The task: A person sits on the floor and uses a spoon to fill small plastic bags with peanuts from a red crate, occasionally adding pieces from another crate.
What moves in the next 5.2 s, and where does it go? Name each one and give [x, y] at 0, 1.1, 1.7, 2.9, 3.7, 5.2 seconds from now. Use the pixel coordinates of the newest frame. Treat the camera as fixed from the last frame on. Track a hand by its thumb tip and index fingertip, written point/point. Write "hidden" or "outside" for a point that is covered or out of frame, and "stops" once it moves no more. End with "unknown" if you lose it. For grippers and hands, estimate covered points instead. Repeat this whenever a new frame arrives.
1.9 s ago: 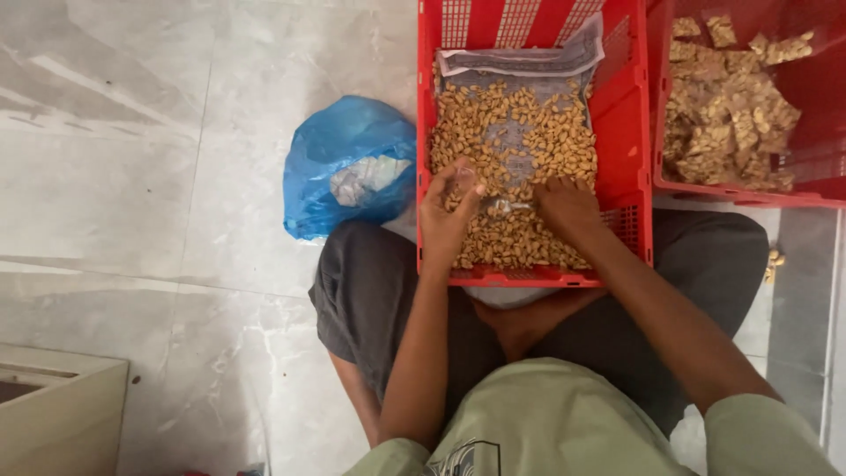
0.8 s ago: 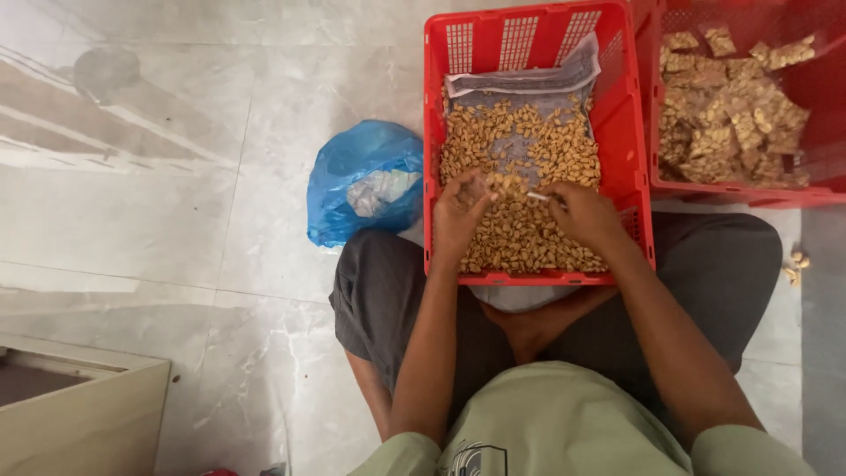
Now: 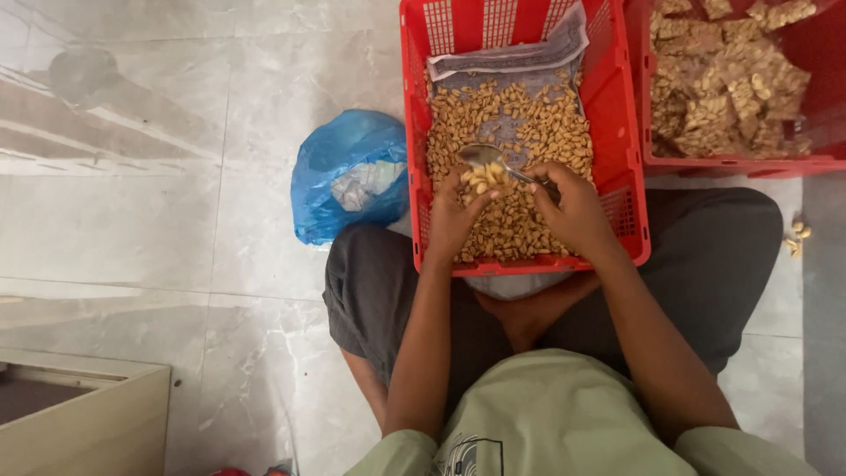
metal spoon: [508, 169] [556, 161] [542, 188] [559, 176] [526, 236] [534, 187]
small clear plastic bag: [476, 189] [500, 193] [497, 203] [496, 201] [484, 203] [494, 205]
left hand: [498, 193]/[479, 175] [519, 197]/[503, 160] [515, 198]/[510, 175] [517, 197]/[499, 156] [511, 195]/[493, 199] [510, 209]/[499, 201]
right hand: [534, 186]/[527, 177] [527, 178]/[528, 173] [510, 190]/[506, 185] [549, 177]/[547, 170] [541, 246]/[530, 234] [510, 193]/[507, 191]

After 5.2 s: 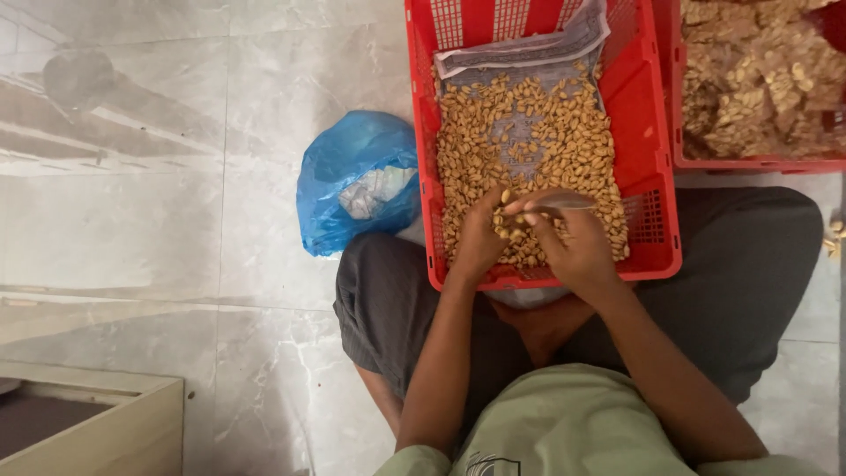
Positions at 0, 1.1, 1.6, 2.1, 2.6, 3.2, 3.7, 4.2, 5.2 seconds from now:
metal spoon: [553, 205] [562, 191] [543, 240] [564, 191] [545, 186] [559, 211] [555, 199] [548, 234] [553, 204]
small clear plastic bag: [508, 218] [500, 211] [493, 221] [485, 210] [505, 212] [504, 220] [504, 214] [484, 220] [499, 229]
left hand: [525, 221]/[513, 213] [517, 203]/[505, 206] [503, 225]/[488, 207] [514, 205]/[493, 209] [527, 219]/[511, 213] [533, 224]/[521, 208] [523, 207]/[490, 153] [430, 194]/[471, 150] [458, 215]/[469, 156]
right hand: [526, 212]/[522, 210] [572, 192]/[578, 193] [560, 247]/[546, 244] [598, 213]/[582, 195] [575, 204]/[562, 195] [529, 218]/[525, 219] [587, 222]/[577, 210] [575, 241]/[572, 233] [570, 224]/[564, 204]

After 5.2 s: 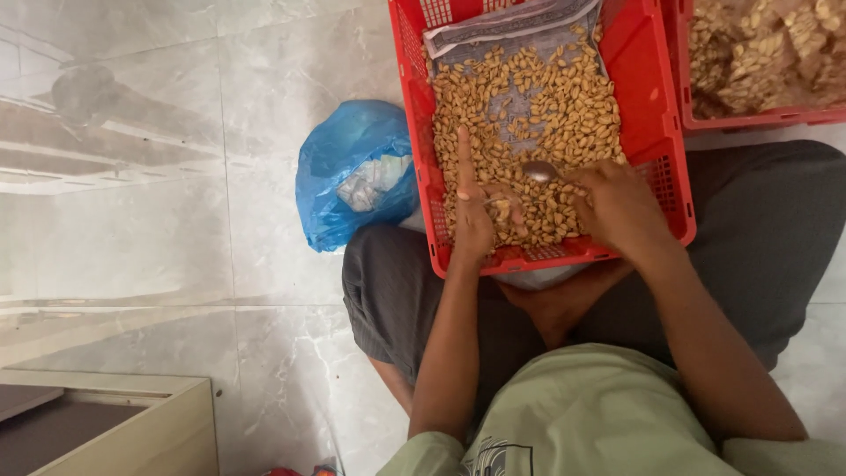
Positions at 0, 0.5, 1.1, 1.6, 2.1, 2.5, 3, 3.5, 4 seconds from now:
small clear plastic bag: [500, 210] [523, 198] [531, 200] [528, 193] [527, 196] [534, 199] [534, 176] [527, 184] [523, 189]
left hand: [455, 199]/[464, 137] [523, 181]/[522, 163] [527, 179]/[530, 188] [528, 185]/[524, 178] [522, 186]/[521, 183] [531, 188]/[531, 188] [539, 194]/[525, 175] [525, 195]/[517, 167] [522, 186]/[520, 187]
right hand: [578, 199]/[571, 179] [536, 190]/[538, 184] [536, 187]/[538, 190] [536, 184]/[536, 183] [539, 184]/[539, 181] [539, 183]/[538, 188] [549, 169]/[548, 171] [529, 193]/[531, 176] [536, 180]/[524, 168]

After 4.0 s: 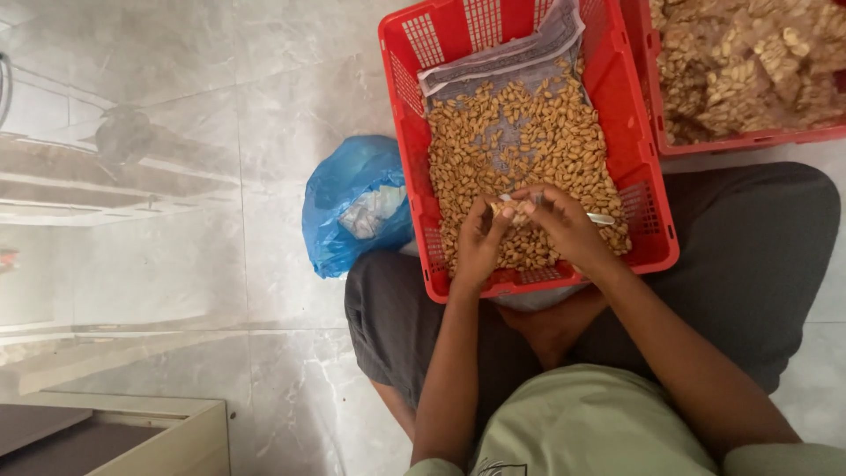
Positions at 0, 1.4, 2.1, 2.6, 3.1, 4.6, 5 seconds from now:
small clear plastic bag: [513, 212] [515, 222] [517, 226] [521, 219] [519, 229] [529, 227] [685, 124]
left hand: [511, 210]/[510, 210] [504, 208]/[511, 226] [506, 212]/[520, 226] [506, 215]/[520, 223] [505, 216]/[522, 225] [517, 220]/[530, 230] [492, 214]/[517, 223]
right hand: [523, 204]/[512, 193] [523, 211]/[512, 220] [514, 219]/[527, 244] [516, 219]/[529, 237] [522, 224]/[521, 246] [538, 232]/[535, 242] [654, 158]/[630, 144]

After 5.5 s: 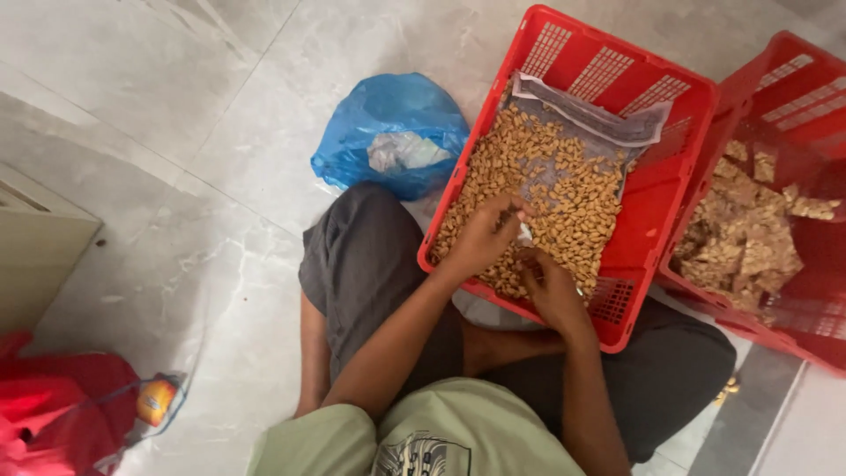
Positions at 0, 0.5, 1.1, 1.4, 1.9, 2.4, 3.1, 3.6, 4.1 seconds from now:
small clear plastic bag: hidden hidden hidden hidden [408, 146] [439, 174] [520, 236] [528, 242] [536, 243]
left hand: [522, 216]/[531, 213] [387, 152]/[390, 159] [387, 129]/[385, 147] [396, 134]/[388, 148] [415, 153]/[401, 133] [442, 182]/[431, 174] [508, 238]/[506, 231] [515, 241]/[517, 233] [531, 236]/[530, 191]
right hand: [523, 272]/[519, 258] [528, 275]/[521, 269] [533, 274]/[530, 268] [531, 270]/[525, 264] [532, 268]/[524, 261] [532, 265]/[526, 261] [531, 266]/[526, 261] [537, 263]/[540, 257] [551, 255]/[549, 245]

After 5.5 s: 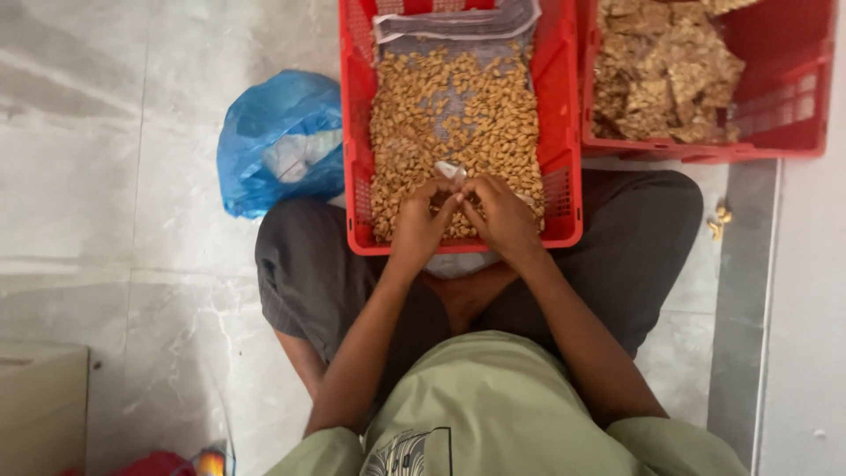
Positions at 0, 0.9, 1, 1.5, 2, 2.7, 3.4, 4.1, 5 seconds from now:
left hand: [460, 198]/[457, 194] [457, 195]/[457, 192] [459, 197]/[457, 194] [459, 201]/[455, 200] [460, 199]/[456, 196] [461, 200]/[460, 198] [455, 204]/[453, 203] [446, 185]/[450, 189] [431, 182]/[426, 173]

